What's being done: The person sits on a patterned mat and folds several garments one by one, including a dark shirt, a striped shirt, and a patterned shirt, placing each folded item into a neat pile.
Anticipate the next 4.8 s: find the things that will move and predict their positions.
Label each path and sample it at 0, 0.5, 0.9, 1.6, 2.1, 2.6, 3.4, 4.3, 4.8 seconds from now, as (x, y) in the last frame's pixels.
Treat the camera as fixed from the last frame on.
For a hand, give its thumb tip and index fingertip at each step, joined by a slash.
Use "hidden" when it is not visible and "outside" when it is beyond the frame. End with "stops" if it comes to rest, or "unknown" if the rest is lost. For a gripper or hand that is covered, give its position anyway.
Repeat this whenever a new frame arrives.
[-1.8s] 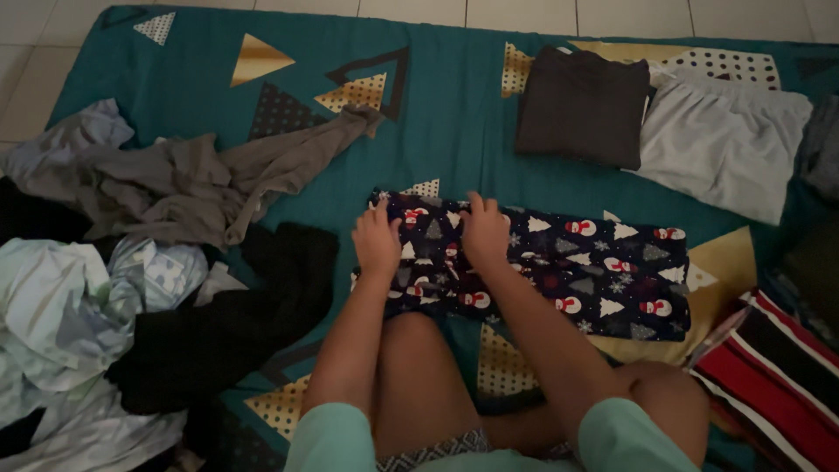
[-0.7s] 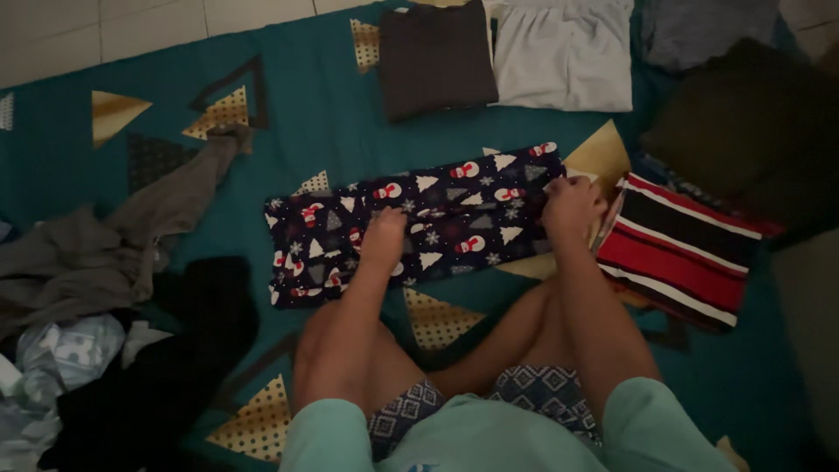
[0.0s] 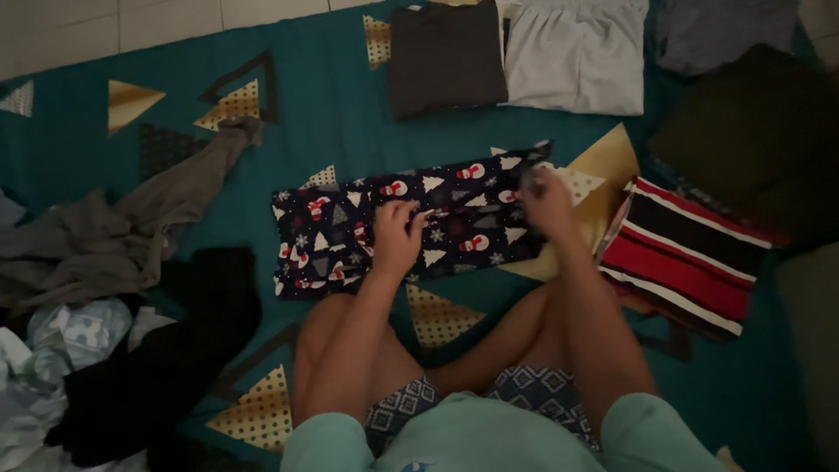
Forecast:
navy snowman-print shirt: (417, 223) (375, 234) (364, 237) (331, 236) (333, 236) (332, 238) (391, 211) (455, 37) (428, 57)
left hand: (423, 217)/(416, 202) (415, 231)/(397, 212) (418, 214)/(408, 201) (290, 242)/(288, 236) (335, 240)/(327, 216) (326, 242)/(318, 233) (362, 192)/(373, 174) (449, 81)/(440, 52) (382, 195)/(365, 161)
right hand: (526, 192)/(533, 176) (468, 220)/(475, 204) (432, 231)/(434, 210) (342, 243)/(343, 213) (342, 240)/(341, 212) (341, 228)/(352, 207) (437, 200)/(432, 195) (478, 65)/(489, 33) (376, 186)/(372, 154)

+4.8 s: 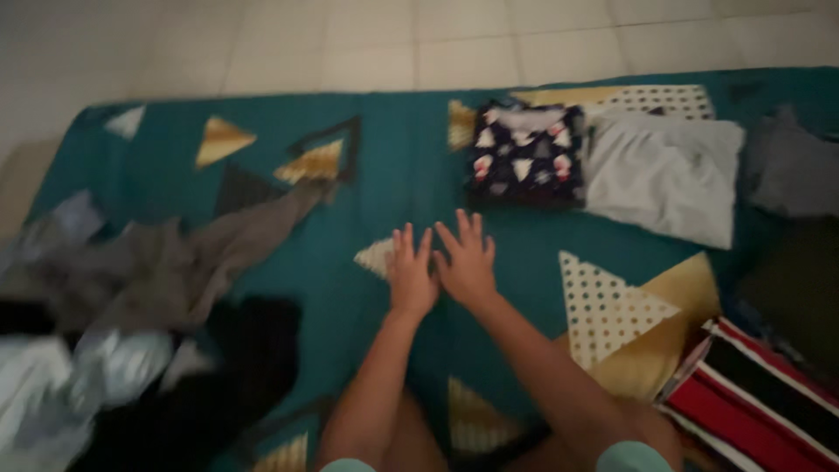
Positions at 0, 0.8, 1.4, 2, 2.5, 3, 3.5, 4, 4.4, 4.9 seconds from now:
black shirt with yellow print: hidden (176, 383) (175, 370) (297, 319) (311, 342) (333, 323) (330, 338) (286, 375) (290, 380) (292, 373)
left hand: (438, 262)/(429, 228) (265, 348)/(245, 327) (215, 371)/(145, 351) (177, 307)/(162, 292) (361, 285)/(355, 278) (296, 275)/(302, 279) (267, 288)/(270, 302) (335, 293)/(346, 305) (351, 306)/(356, 311) (335, 295)/(348, 302)
right hand: (435, 253)/(438, 222) (279, 371)/(246, 331) (246, 280)/(247, 278) (409, 188)/(421, 196) (386, 265)/(388, 230) (434, 252)/(431, 243) (494, 258)/(480, 238) (359, 325)/(358, 317) (373, 305)/(372, 299) (352, 352)/(352, 343)

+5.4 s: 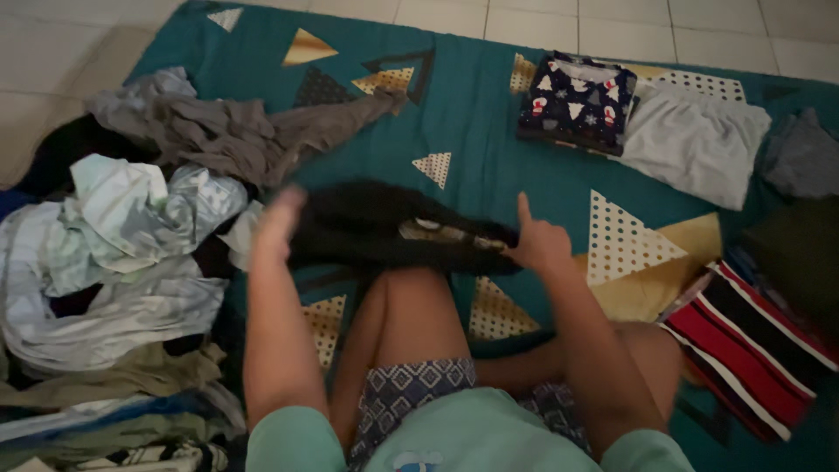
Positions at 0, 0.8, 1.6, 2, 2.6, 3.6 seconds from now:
black shirt with yellow print: (387, 229) (448, 226) (480, 207) (535, 214) (522, 273) (502, 241)
left hand: (309, 187)/(314, 202) (430, 205)/(430, 179) (504, 173)/(473, 139) (513, 230)/(506, 182) (521, 232)/(531, 225) (480, 192)/(492, 199)
right hand: (502, 257)/(521, 197) (507, 181)/(508, 164) (506, 228)/(501, 216) (506, 191)/(505, 179) (523, 206)/(523, 200) (569, 214)/(570, 206)

